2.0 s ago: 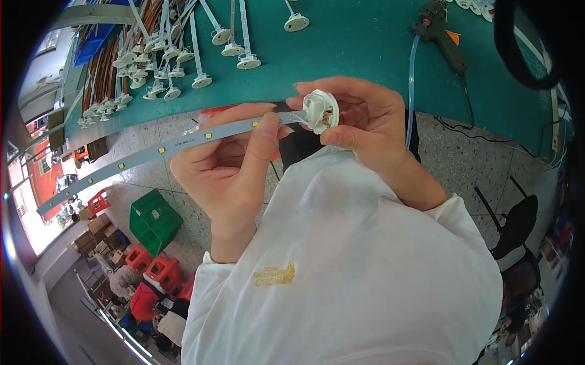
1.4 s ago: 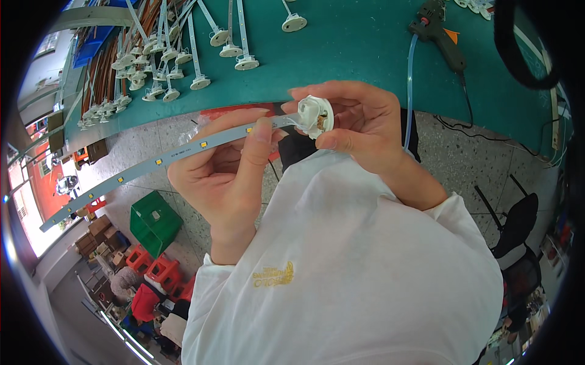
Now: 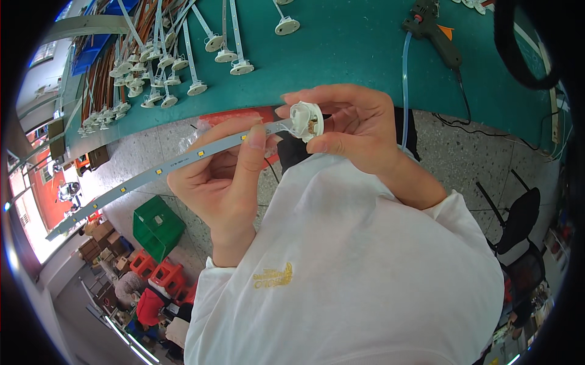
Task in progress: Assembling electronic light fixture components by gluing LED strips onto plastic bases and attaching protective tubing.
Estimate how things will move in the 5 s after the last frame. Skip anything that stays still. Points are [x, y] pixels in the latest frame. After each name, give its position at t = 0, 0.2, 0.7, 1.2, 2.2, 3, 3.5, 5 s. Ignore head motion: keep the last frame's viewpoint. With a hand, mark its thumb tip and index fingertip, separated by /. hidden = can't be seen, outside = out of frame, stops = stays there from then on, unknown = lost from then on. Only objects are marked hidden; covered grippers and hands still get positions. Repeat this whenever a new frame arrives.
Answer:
LED strip with round white base: [183, 161] [183, 160] [183, 161] [183, 156] [185, 153] [195, 158] [200, 176] [192, 197]
left hand: [259, 132]/[250, 117] [259, 132]/[251, 118] [261, 130]/[254, 116] [263, 127]/[258, 118] [262, 132]/[262, 121] [278, 150]/[265, 135] [287, 160]/[277, 143] [289, 164]/[277, 152]
right hand: [308, 149]/[299, 96] [308, 148]/[299, 96] [307, 148]/[299, 97] [309, 147]/[302, 99] [313, 153]/[309, 100] [329, 165]/[319, 109] [331, 192]/[328, 120] [323, 191]/[328, 135]

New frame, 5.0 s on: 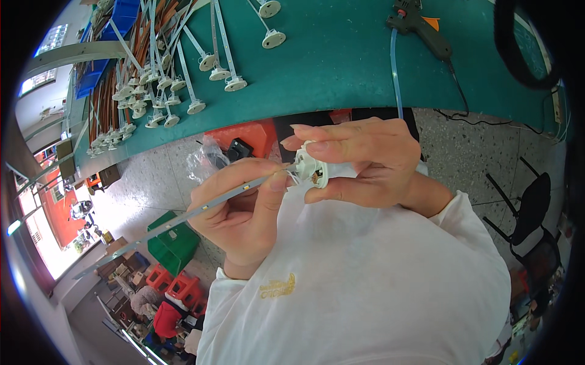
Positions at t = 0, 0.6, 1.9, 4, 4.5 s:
LED strip with round white base: [197, 211] [197, 179] [273, 30] [242, 17] [242, 17]
left hand: [278, 175]/[265, 165] [281, 164]/[273, 153] [167, 113]/[153, 117] [310, 137]/[304, 138] [307, 152]/[305, 152]
right hand: [315, 198]/[310, 145] [315, 188]/[299, 132] [307, 90]/[313, 63] unknown

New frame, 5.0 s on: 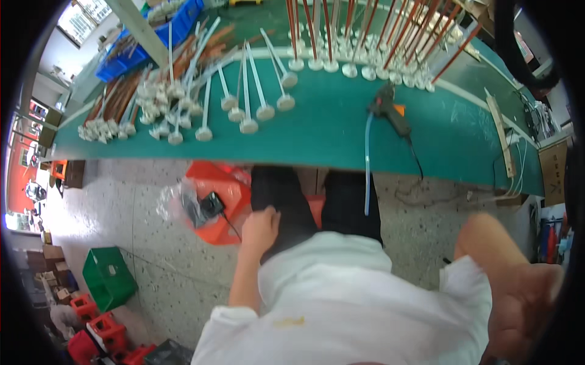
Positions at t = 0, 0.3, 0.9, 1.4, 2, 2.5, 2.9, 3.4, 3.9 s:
dark green hot glue gun: [388, 109] [388, 109] [373, 107] [376, 105] [424, 129] [406, 119] [396, 125] [396, 118] [396, 116]
left hand: [273, 219]/[266, 224] [245, 158]/[245, 155] [213, 51]/[225, 41] [207, 39]/[214, 29] [195, 39]/[199, 28] [287, 79]/[266, 82] [235, 68]/[233, 67] [218, 66]/[216, 68] [238, 60]/[233, 63]
right hand: [518, 297]/[544, 268] [422, 151]/[424, 131] [404, 155]/[407, 129] [399, 145]/[402, 112] [406, 166]/[408, 139] [388, 153]/[391, 136] [385, 158]/[386, 142] [385, 157]/[387, 140] [388, 151]/[386, 140]

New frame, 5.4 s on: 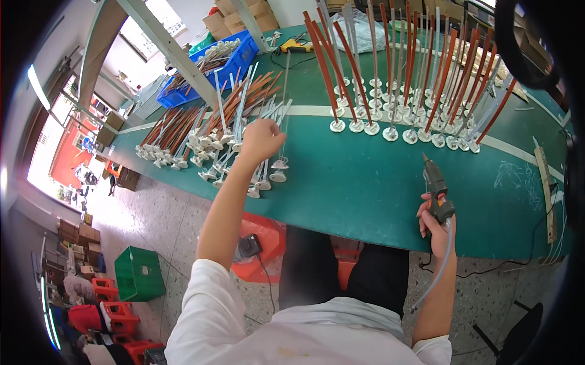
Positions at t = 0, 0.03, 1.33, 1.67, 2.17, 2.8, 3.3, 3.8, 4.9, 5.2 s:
dark green hot glue gun: [437, 189] [436, 187] [409, 231] [359, 248] [350, 256] [346, 253] [347, 253] [342, 253] [344, 253] [361, 254]
LED strip with round white base: [283, 114] [277, 116] [321, 171] [295, 160] [305, 177] [303, 179] [302, 178] [302, 177] [310, 173] [305, 182]
left hand: [277, 136]/[269, 138] [277, 137]/[270, 139] [323, 208]/[322, 203] [317, 198]/[316, 194] [318, 201]/[316, 198] [318, 203]/[316, 198] unknown
right hand: [421, 212]/[423, 195] [422, 211]/[424, 195] [398, 248]/[397, 230] [348, 265]/[344, 256] [339, 270]/[340, 261] [334, 270]/[338, 259] [339, 266]/[340, 263] [337, 267]/[339, 264] [332, 269]/[340, 260] [348, 270]/[354, 258]

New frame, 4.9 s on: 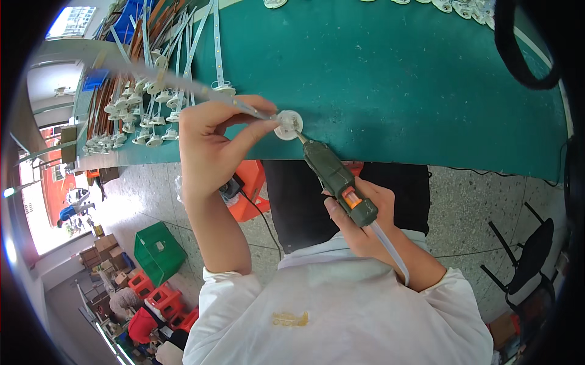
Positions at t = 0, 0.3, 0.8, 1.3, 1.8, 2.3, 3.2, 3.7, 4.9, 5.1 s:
dark green hot glue gun: [336, 179] [362, 180] [346, 181] [348, 182] [342, 184] [335, 187] [481, 100] hidden [465, 87] [463, 88]
LED strip with round white base: [192, 88] [187, 111] [195, 117] [192, 107] [183, 112] [174, 118] hidden hidden outside outside
LED strip with round white base: [218, 41] [218, 41] [218, 41] [218, 41] [218, 41] [218, 41] [218, 41] [218, 41] [206, 34] [167, 49]
left hand: [269, 121]/[270, 109] [274, 122]/[268, 115] [285, 125]/[275, 122] [286, 124]/[278, 122] unknown
right hand: [325, 206]/[332, 193] [347, 207]/[353, 190] [333, 204]/[341, 195] [336, 204]/[344, 200] [338, 203]/[340, 198] [337, 208]/[345, 200] [478, 128]/[464, 110] unknown

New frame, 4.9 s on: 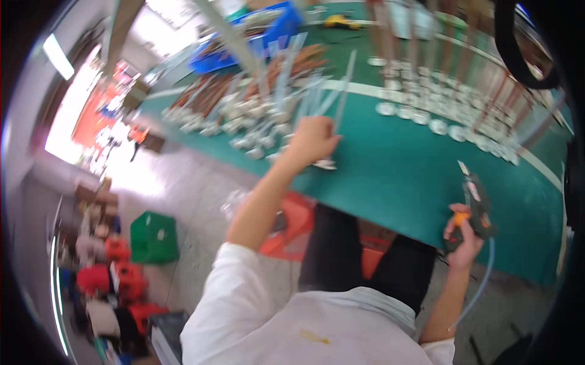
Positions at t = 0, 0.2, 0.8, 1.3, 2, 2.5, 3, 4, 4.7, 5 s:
dark green hot glue gun: [475, 204] [474, 205] [462, 222] [398, 255] [385, 255] [384, 255] [384, 253] [381, 252] [384, 254] [390, 257]
LED strip with round white base: [341, 109] [325, 107] [386, 157] [325, 160] [332, 176] [334, 174] [333, 175] [330, 167] [323, 164] [333, 169]
left hand: [338, 139]/[326, 137] [328, 148]/[319, 146] [371, 206]/[365, 206] [365, 201]/[358, 200] [363, 203]/[356, 203] [364, 202]/[357, 201] [363, 202]/[355, 203] [363, 203]/[357, 202] [361, 203]/[363, 198] [368, 199]/[367, 195]
right hand: [464, 219]/[461, 208] [462, 220]/[462, 206] [449, 233]/[450, 220] [387, 267]/[392, 255] [378, 264]/[382, 261] [377, 264]/[381, 260] [378, 264]/[382, 259] [376, 263]/[379, 258] [377, 267]/[383, 264] [382, 270]/[389, 266]

